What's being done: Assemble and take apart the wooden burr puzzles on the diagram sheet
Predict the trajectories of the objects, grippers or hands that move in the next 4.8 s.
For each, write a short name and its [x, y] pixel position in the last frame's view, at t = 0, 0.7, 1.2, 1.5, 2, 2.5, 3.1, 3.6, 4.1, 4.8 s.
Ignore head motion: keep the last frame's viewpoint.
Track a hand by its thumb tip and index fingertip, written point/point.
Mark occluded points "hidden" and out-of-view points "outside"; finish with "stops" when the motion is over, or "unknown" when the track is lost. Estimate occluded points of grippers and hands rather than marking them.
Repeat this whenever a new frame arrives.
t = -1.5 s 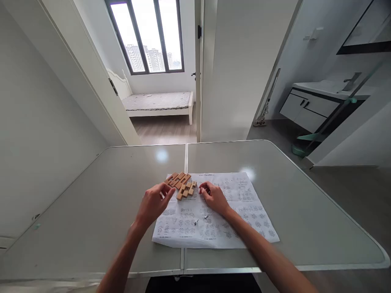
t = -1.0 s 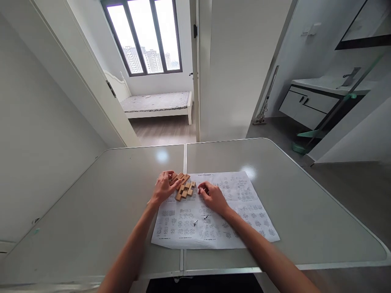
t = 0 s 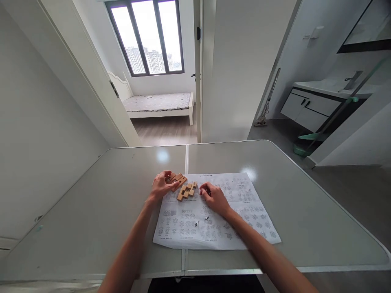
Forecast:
dark slotted wooden slat: [172, 177] [170, 177] [171, 177] [171, 178] [174, 180] [174, 180] [172, 180] [170, 179] [201, 180] [194, 177]
dark slotted wooden slat: [181, 181] [179, 182] [180, 184] [180, 183] [179, 185] [177, 185] [175, 185] [174, 185] [211, 183] [215, 182]
dark wooden slat with cross-shaped slot: [177, 179] [175, 179] [177, 180] [177, 179] [176, 181] [175, 182] [173, 182] [173, 179] [205, 178] [192, 181]
left hand: [179, 183]/[172, 174] [176, 183]/[169, 174] [177, 184]/[173, 175] [177, 185]/[172, 174] [177, 186]/[173, 179] [174, 187]/[170, 186] [172, 187]/[168, 188] [174, 185]/[168, 188] [209, 181]/[201, 190] [197, 178]/[200, 182]
right hand: [203, 190]/[201, 192] [203, 191]/[200, 192] [203, 191]/[200, 192] [203, 191]/[200, 192] [203, 191]/[200, 192] [203, 191]/[200, 192] [203, 191]/[200, 191] [202, 190]/[199, 191] [209, 179]/[209, 185] [215, 174]/[210, 182]

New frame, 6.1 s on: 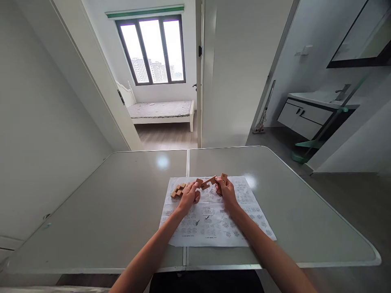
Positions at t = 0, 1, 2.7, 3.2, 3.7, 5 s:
dark slotted wooden slat: [223, 181] [223, 180] hidden hidden [208, 175] [209, 177]
dark wooden slat with cross-shaped slot: [197, 196] [210, 198] [204, 201] stops
left hand: [198, 182]/[201, 188] [210, 197]/[210, 195] [206, 187]/[209, 190] [207, 188]/[209, 191] [197, 182]/[202, 186] [201, 185]/[204, 189]

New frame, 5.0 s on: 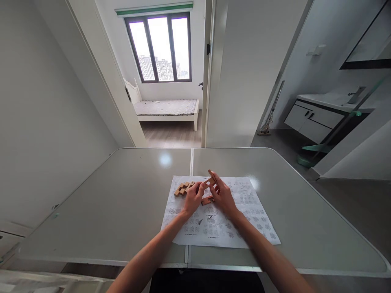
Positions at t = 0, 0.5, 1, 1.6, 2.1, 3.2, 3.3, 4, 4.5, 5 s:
dark slotted wooden slat: [206, 184] [208, 183] [207, 183] [201, 178] [200, 178] [200, 176] [200, 177] [203, 180] stops
dark slotted wooden slat: [213, 177] [209, 179] [208, 179] [203, 178] [201, 177] [198, 175] [197, 177] [198, 180] stops
dark wooden slat with cross-shaped slot: [207, 201] [207, 201] [207, 201] [207, 201] [205, 201] [211, 182] [212, 179] [209, 179] stops
left hand: [204, 184]/[208, 188] [205, 183]/[207, 190] [205, 184]/[208, 189] [198, 179]/[200, 186] [196, 179]/[197, 186] [199, 180]/[200, 184] [201, 181]/[201, 184] [202, 182]/[205, 185] stops
right hand: [211, 185]/[211, 172] [211, 186]/[206, 175] [211, 186]/[206, 175] [209, 188]/[212, 176] [199, 205]/[206, 200] [219, 178]/[219, 184] [220, 177]/[221, 184] [218, 180]/[215, 183] [218, 179]/[214, 181] [216, 180]/[211, 181]

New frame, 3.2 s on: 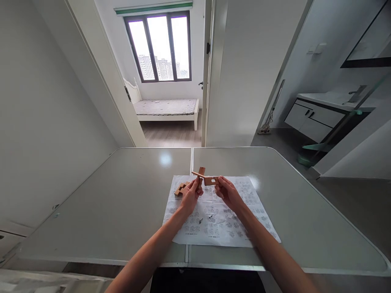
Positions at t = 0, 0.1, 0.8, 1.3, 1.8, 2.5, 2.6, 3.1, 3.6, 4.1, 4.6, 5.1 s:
dark slotted wooden slat: [200, 176] [200, 177] [203, 180] [203, 182] [204, 182] [209, 181] [209, 181] [208, 180] [211, 175] [238, 172] [242, 174] [243, 173]
dark slotted wooden slat: [198, 174] [197, 177] [199, 180] [199, 180] [200, 180] [208, 180] [208, 180] [208, 179] [211, 175] [238, 172] [242, 174] [243, 173]
dark wooden slat with cross-shaped slot: [212, 181] [213, 177] [210, 178] [210, 177] [208, 178] [208, 179] [208, 179] [208, 178] [211, 175] [238, 172] [242, 174] [243, 173]
left hand: [199, 179]/[200, 183] [201, 180]/[202, 184] [202, 182]/[205, 184] [202, 181]/[206, 184] [202, 181]/[206, 187] [209, 187]/[209, 193] [208, 186]/[209, 193] [206, 185]/[208, 194] [197, 178]/[208, 188] [201, 180]/[207, 190] [203, 180]/[207, 190] [179, 170]/[185, 180]
right hand: [219, 178]/[219, 183] [221, 177]/[221, 183] [218, 179]/[215, 182] [218, 178]/[214, 180] [216, 179]/[211, 181] [214, 180]/[213, 182] [214, 181]/[211, 182] [214, 181]/[215, 186] [216, 180]/[215, 185] [233, 172]/[234, 176] [238, 172]/[239, 177] [241, 171]/[239, 177]

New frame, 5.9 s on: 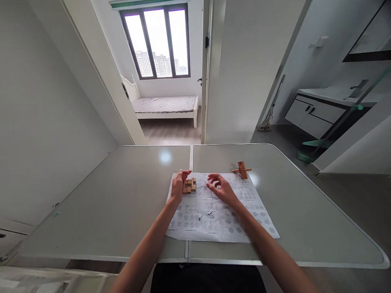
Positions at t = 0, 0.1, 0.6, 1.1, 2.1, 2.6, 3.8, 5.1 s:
light notched wooden block: [185, 187] [189, 188] [196, 188] [195, 183] [199, 181] [200, 181] [199, 183] [201, 185]
light notched wooden block: [189, 186] [194, 188] [203, 190] stops
light notched wooden block: [194, 185] [198, 186] [206, 187] [215, 182] [210, 180] [207, 183] [203, 183] [204, 186]
left hand: [183, 169]/[189, 174] [187, 171]/[193, 175] [198, 199]/[197, 177] [197, 192]/[198, 175] [200, 191]/[199, 175] [201, 192]/[201, 176] [204, 193]/[203, 178] [201, 184]/[199, 186]
right hand: [207, 184]/[208, 178] [204, 191]/[204, 178] [204, 195]/[202, 180] [211, 178]/[211, 177] [212, 179]/[208, 179] [210, 181]/[205, 180] [207, 185]/[205, 182] [206, 186]/[205, 185]

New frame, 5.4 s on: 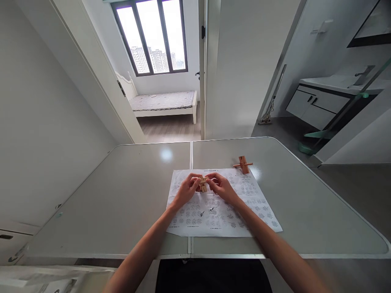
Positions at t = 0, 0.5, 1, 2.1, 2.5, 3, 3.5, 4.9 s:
light notched wooden block: [201, 181] [201, 183] [201, 184] [194, 174] [200, 179] [203, 183] [202, 183] [233, 169]
light notched wooden block: [203, 187] [203, 189] [203, 189] [196, 176] [201, 182] [205, 186] [204, 185] [233, 169]
light notched wooden block: [205, 181] [205, 184] [205, 185] [195, 174] [202, 180] [205, 184] [204, 183] [233, 169]
left hand: [200, 180]/[201, 179] [202, 182]/[201, 183] [202, 182]/[203, 182] [203, 183]/[195, 168] [206, 190]/[203, 174] [209, 195]/[208, 177] [210, 195]/[207, 177] [201, 182]/[201, 179]
right hand: [207, 181]/[205, 179] [206, 183]/[205, 183] [206, 182]/[206, 183] [207, 180]/[208, 179] [208, 182]/[209, 176] [209, 180]/[205, 180] [208, 180]/[209, 190] [222, 169]/[223, 174]

